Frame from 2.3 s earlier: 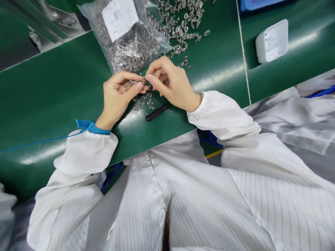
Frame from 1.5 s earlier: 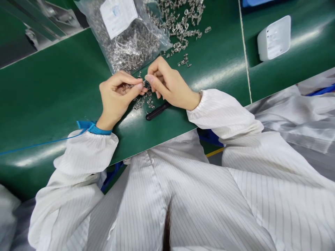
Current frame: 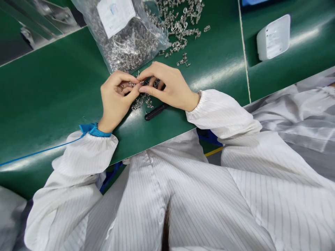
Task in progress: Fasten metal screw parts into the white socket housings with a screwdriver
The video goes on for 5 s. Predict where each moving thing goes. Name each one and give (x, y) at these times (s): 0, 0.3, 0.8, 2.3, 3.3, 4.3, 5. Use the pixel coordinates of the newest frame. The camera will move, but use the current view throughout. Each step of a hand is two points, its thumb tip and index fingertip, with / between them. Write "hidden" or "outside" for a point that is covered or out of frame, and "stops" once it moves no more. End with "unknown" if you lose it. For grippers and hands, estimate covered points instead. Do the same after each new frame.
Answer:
bunch of small metal screw parts: (132, 85) (130, 84) (133, 84) (137, 81) stops
left hand: (143, 87)/(138, 82) (141, 86)/(136, 81) (142, 86)/(139, 82) (140, 82)/(136, 76) (141, 83)/(133, 75) (143, 88)/(132, 78) (145, 88)/(133, 79)
right hand: (141, 87)/(139, 80) (142, 86)/(137, 81) (143, 87)/(139, 79) (138, 80)/(143, 80) (142, 74)/(143, 74) (144, 79)/(140, 77) (144, 84)/(151, 79)

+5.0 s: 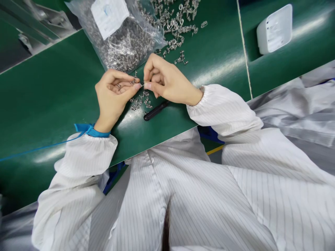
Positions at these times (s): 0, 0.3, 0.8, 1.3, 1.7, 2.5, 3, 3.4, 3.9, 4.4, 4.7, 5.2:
bunch of small metal screw parts: (134, 82) (134, 82) (136, 82) (140, 86) (138, 81) (140, 84) (142, 85) (138, 82) stops
left hand: (143, 89)/(131, 80) (142, 89)/(131, 79) (140, 87)/(135, 80) (139, 87)/(136, 86) (140, 88)/(132, 84) (146, 94)/(137, 79) (142, 92)/(138, 79) (142, 91)/(134, 80) stops
right hand: (141, 85)/(149, 80) (143, 91)/(149, 84) (140, 79)/(140, 78) (140, 82)/(140, 82) (140, 82)/(138, 77) (143, 81)/(134, 80) (144, 82)/(133, 73) (143, 84)/(133, 79) (143, 72)/(143, 73) (140, 80)/(138, 79) (138, 87)/(137, 79) (138, 86)/(139, 78)

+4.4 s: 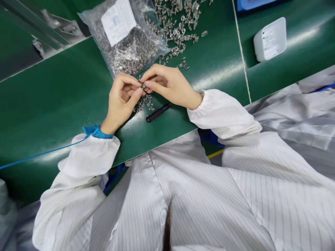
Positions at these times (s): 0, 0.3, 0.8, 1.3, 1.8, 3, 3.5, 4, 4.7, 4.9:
cluster of small metal screw parts: hidden hidden hidden hidden (136, 102) (127, 99) (128, 98) (131, 99) (137, 102) (138, 101)
left hand: (143, 92)/(138, 85) (146, 95)/(136, 85) (144, 92)/(136, 83) (139, 88)/(132, 80) (138, 110)/(129, 97) (127, 102)/(125, 99) (130, 102)/(130, 92) (116, 93)/(117, 92) (134, 100)/(132, 101) (137, 103)/(136, 101)
right hand: (144, 84)/(141, 83) (142, 90)/(141, 83) (142, 90)/(143, 82) (150, 71)/(149, 62) (155, 64)/(154, 65) (142, 99)/(138, 96) (141, 97)/(139, 95) (144, 90)/(144, 92) (139, 101)/(142, 99) (141, 100)/(143, 101)

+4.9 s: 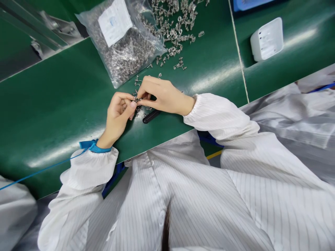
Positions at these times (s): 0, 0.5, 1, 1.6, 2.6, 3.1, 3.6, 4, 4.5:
cluster of small metal screw parts: (136, 100) (134, 98) (134, 103) (129, 105) (127, 105) (134, 102) (132, 99) (133, 103) (132, 98)
left hand: (135, 102)/(133, 100) (133, 101)/(131, 101) (135, 102)/(130, 106) (138, 105)/(132, 100) (138, 105)/(134, 98) (139, 105)/(134, 101) (132, 102)/(128, 98) (133, 102)/(129, 97) (131, 100)/(127, 96)
right hand: (138, 99)/(141, 101) (137, 100)/(138, 99) (137, 101)/(141, 103) (134, 99)/(138, 101) (135, 100)/(139, 104) (136, 99)/(139, 104) (135, 98)/(139, 102) (136, 106)/(140, 107) (139, 95)/(142, 97)

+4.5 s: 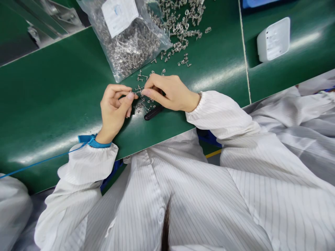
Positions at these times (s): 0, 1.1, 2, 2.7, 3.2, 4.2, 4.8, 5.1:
cluster of small metal screw parts: (135, 93) (135, 100) (135, 95) (125, 105) (132, 106) (141, 102) (138, 98) (138, 96)
left hand: (133, 95)/(129, 91) (138, 98)/(135, 99) (137, 99)/(130, 88) (134, 107)/(125, 90) (145, 111)/(134, 93) (142, 106)/(134, 93) (136, 100)/(133, 95) (136, 98)/(133, 93)
right hand: (143, 91)/(144, 93) (144, 82)/(148, 88) (141, 94)/(137, 92) (151, 70)/(154, 67) (142, 101)/(136, 98) (144, 101)/(140, 98) (139, 103)/(139, 93) (143, 92)/(140, 90)

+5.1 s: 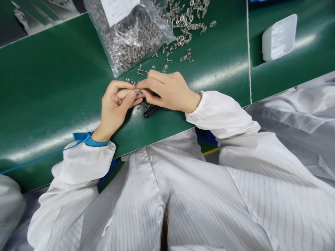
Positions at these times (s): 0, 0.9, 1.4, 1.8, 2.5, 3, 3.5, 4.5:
left hand: (135, 94)/(133, 88) (137, 96)/(130, 95) (139, 102)/(134, 99) (139, 102)/(135, 99) (139, 104)/(139, 100) (140, 103)/(135, 100) (137, 98)/(133, 94) (135, 95)/(131, 96)
right hand: (143, 88)/(139, 86) (140, 92)/(142, 90) (140, 98)/(144, 93) (139, 96)/(143, 94) (140, 89)/(142, 92) (140, 98)/(140, 97) (139, 97)/(140, 96) (137, 97)/(141, 96)

